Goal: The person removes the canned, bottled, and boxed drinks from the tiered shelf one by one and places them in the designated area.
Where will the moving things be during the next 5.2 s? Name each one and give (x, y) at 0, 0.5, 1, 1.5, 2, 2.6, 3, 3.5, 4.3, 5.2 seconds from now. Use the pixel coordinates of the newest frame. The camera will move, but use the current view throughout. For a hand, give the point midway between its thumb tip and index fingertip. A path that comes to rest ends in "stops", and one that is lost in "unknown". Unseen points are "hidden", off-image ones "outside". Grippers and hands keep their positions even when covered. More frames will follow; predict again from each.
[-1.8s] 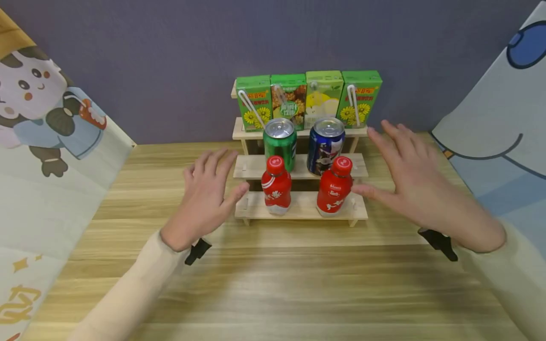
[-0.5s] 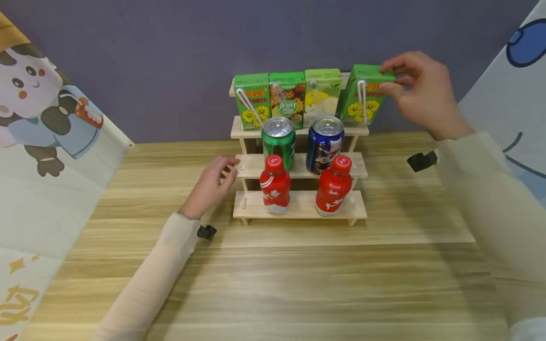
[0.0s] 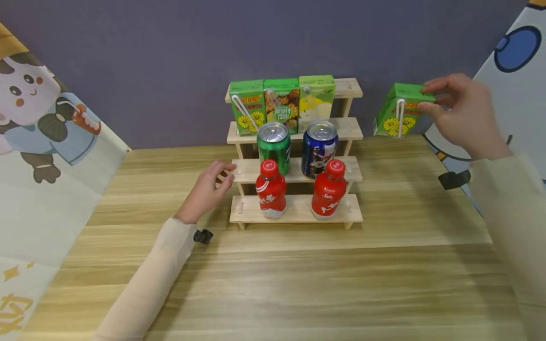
green chrysanthemum tea carton: (403, 110) (384, 140) (372, 153) stops
light green and yellow drink carton: (317, 100) (317, 100) (317, 100) (317, 100) (317, 100) (317, 100) (316, 100) (320, 97) (407, 100) (411, 152)
right hand: (426, 97) (400, 132) (384, 144) (388, 140) (370, 108) (330, 86) (329, 88) (333, 82) (440, 82) (432, 141)

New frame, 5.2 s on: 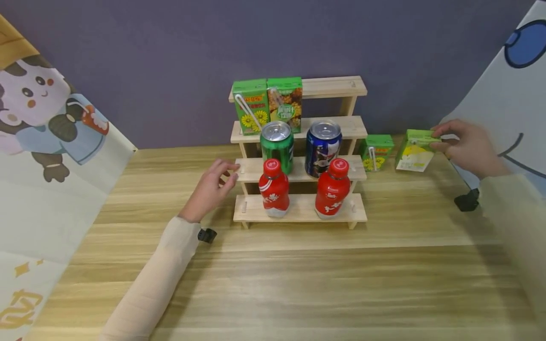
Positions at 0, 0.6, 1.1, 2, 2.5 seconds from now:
light green and yellow drink carton: (417, 151) (402, 153) (399, 152) (396, 160) (396, 160)
right hand: (438, 140) (421, 143) (417, 144) (366, 105) (305, 86)

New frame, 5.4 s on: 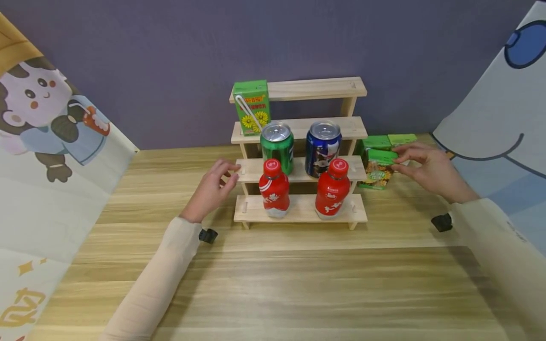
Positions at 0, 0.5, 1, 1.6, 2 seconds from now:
right hand: (398, 167) (395, 161) (385, 135) (309, 98) (270, 92)

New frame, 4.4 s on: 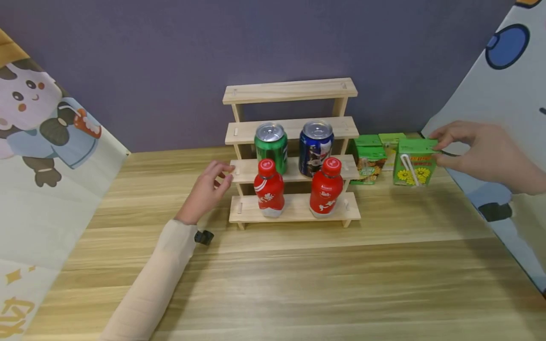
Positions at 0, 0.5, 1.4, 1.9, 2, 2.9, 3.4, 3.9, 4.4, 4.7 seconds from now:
green chrysanthemum tea carton: (415, 162) (402, 170) (397, 156) stops
blue Pepsi can: (316, 148) (316, 148) (316, 148) (316, 148) (316, 148) (317, 148) (346, 137) (395, 167) (382, 184) (376, 183)
right hand: (440, 155) (424, 166) (402, 152) (347, 138) (338, 137) (322, 141) (361, 132) (410, 164) (394, 185) (387, 182)

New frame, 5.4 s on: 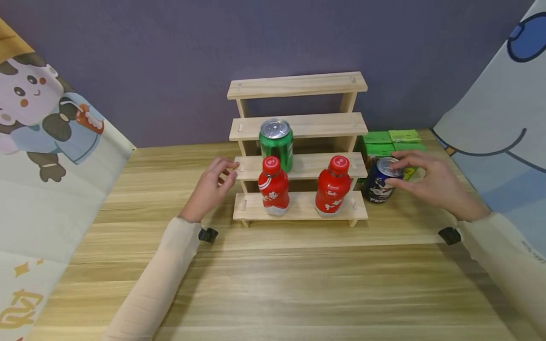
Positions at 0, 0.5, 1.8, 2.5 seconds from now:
green soda can: (276, 145) (276, 145) (277, 146) (327, 110)
right hand: (394, 176) (371, 143) (281, 142) (339, 101)

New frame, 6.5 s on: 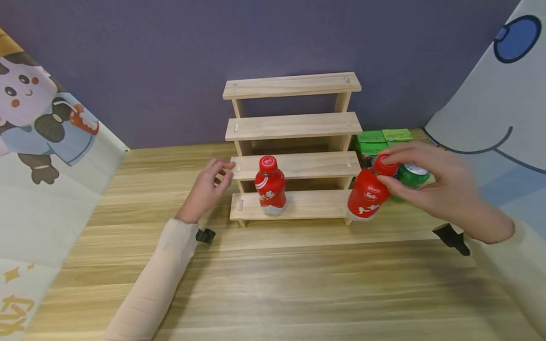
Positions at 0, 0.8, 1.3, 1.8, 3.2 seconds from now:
red drink bottle: (370, 190) (389, 201) (387, 198) stops
right hand: (385, 175) (407, 192) (406, 188) (394, 175) (280, 178)

